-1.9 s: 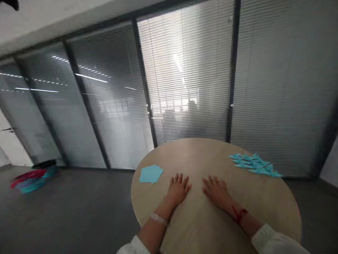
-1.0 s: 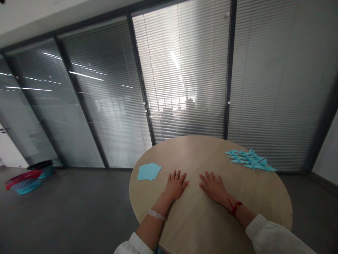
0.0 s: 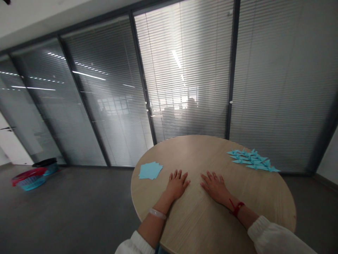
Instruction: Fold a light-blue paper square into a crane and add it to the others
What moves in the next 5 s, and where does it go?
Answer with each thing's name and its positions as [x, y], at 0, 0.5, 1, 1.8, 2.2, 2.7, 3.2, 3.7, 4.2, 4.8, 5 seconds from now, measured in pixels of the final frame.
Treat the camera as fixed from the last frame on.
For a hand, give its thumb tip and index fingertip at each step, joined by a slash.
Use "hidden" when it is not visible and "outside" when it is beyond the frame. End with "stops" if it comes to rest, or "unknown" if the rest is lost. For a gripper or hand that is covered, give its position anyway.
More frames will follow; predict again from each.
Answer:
light-blue paper square: [151, 170] [151, 170] [156, 167] [165, 162] [193, 171] [191, 173] [201, 180] stops
right hand: [202, 184]/[202, 175] [202, 184]/[202, 175] [203, 179]/[201, 170] [203, 176]/[199, 168] [201, 184]/[193, 175] [200, 181]/[196, 183] [203, 175]/[201, 172] [204, 174]/[203, 171] [203, 174]/[202, 172] [203, 174]/[202, 175] [203, 174]/[202, 175]

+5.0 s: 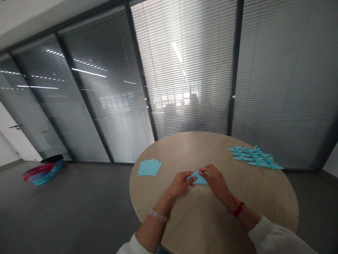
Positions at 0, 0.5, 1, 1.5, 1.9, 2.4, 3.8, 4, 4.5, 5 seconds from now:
light-blue paper square: [198, 178] [198, 178] [198, 178] [196, 172] [195, 172] [195, 172] [193, 168] stops
left hand: [197, 178]/[198, 183] [198, 178]/[198, 183] [197, 178]/[196, 180] [189, 170]/[187, 166] [187, 167]/[186, 165] [184, 164]/[186, 163] [190, 166]/[191, 167] [191, 167]/[192, 171] [190, 167]/[190, 172] [193, 169]/[195, 174]
right hand: [200, 172]/[199, 173] [200, 172]/[199, 173] [200, 171]/[199, 172] [202, 169]/[201, 168] [202, 168]/[201, 168] [202, 168]/[201, 168] [200, 163]/[199, 163] stops

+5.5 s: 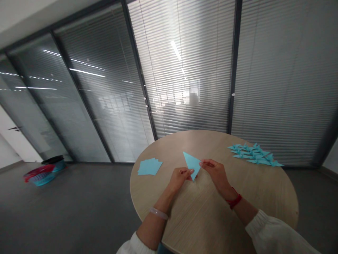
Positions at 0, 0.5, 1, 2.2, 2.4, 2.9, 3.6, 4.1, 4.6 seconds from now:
light-blue paper square: [193, 164] [194, 163] [194, 161] [191, 166] [191, 167] [190, 169] [187, 174] [187, 175] [189, 170]
left hand: [194, 170]/[196, 177] [195, 171]/[197, 178] [196, 172]/[197, 178] [192, 169]/[191, 174] [190, 167]/[189, 174] [187, 165]/[188, 171] [183, 162]/[184, 169] [179, 161]/[183, 164] [187, 165]/[189, 173]
right hand: [200, 163]/[200, 162] [201, 162]/[201, 162] [201, 162]/[202, 161] [198, 165]/[198, 164] [198, 165]/[198, 165] [196, 167]/[196, 166] [194, 170]/[194, 170] [193, 172]/[193, 171] [195, 168]/[195, 167]

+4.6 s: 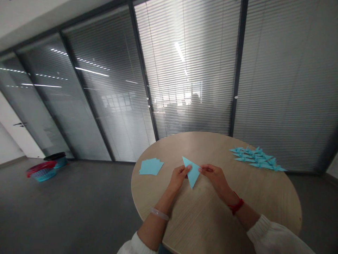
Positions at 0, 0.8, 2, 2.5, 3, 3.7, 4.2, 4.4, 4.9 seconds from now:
light-blue paper square: [192, 171] [196, 163] [190, 171] [194, 170] [196, 171] [201, 180] [201, 179] [201, 179] [195, 171]
left hand: [190, 166]/[192, 174] [198, 174]/[200, 178] [188, 164]/[189, 169] [195, 171]/[196, 172] [197, 172]/[199, 176] [199, 176]/[199, 184] [198, 177]/[198, 184] [199, 177]/[199, 183] [194, 170]/[193, 169]
right hand: [199, 170]/[199, 169] [204, 165]/[204, 164] [201, 174]/[195, 165] [197, 173]/[197, 173] [199, 171]/[200, 173] [199, 170]/[197, 170] [199, 170]/[197, 170] [200, 169]/[198, 169] [202, 166]/[200, 166]

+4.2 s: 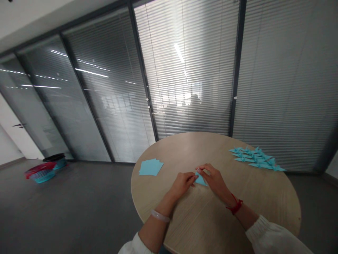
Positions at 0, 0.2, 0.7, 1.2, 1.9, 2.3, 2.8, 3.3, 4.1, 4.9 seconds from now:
light-blue paper square: [200, 179] [200, 179] [195, 171] [194, 171] [196, 173] [198, 176] [199, 170] [199, 169] [198, 174] [195, 175]
left hand: [198, 177]/[197, 184] [198, 178]/[198, 183] [193, 170]/[192, 170] [191, 169]/[192, 170] [195, 172]/[195, 176] [197, 174]/[196, 179] [196, 172]/[195, 179] [195, 171]/[194, 179] [196, 172]/[197, 173] [192, 169]/[193, 174]
right hand: [199, 170]/[196, 170] [199, 170]/[197, 169] [201, 166]/[200, 166] [202, 167]/[200, 166] [201, 168]/[199, 169] [200, 169]/[198, 171] [203, 167]/[201, 167] [204, 166]/[202, 165] [201, 169]/[199, 170] [198, 174]/[197, 176]

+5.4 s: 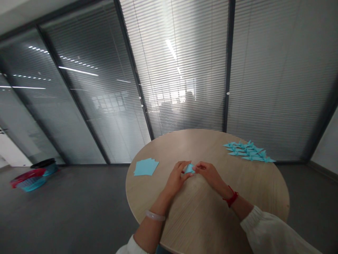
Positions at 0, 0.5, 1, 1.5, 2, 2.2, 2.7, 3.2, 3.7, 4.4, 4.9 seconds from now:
left hand: [192, 174]/[191, 163] [184, 163]/[186, 160] [184, 163]/[185, 161] [187, 167]/[187, 161] [188, 171]/[189, 164] [188, 169]/[189, 165] [188, 168]/[187, 166] [190, 174]/[189, 171] [193, 175]/[194, 174] [193, 177]/[190, 172] [188, 169]/[183, 162]
right hand: [194, 167]/[195, 171] [196, 164]/[196, 167] [192, 176]/[186, 173] [192, 170]/[192, 171] [196, 163]/[197, 164] [196, 162]/[199, 164] [196, 171]/[189, 163] [192, 175]/[191, 175] [193, 171]/[196, 170] [193, 168]/[193, 170] [194, 167]/[195, 168]

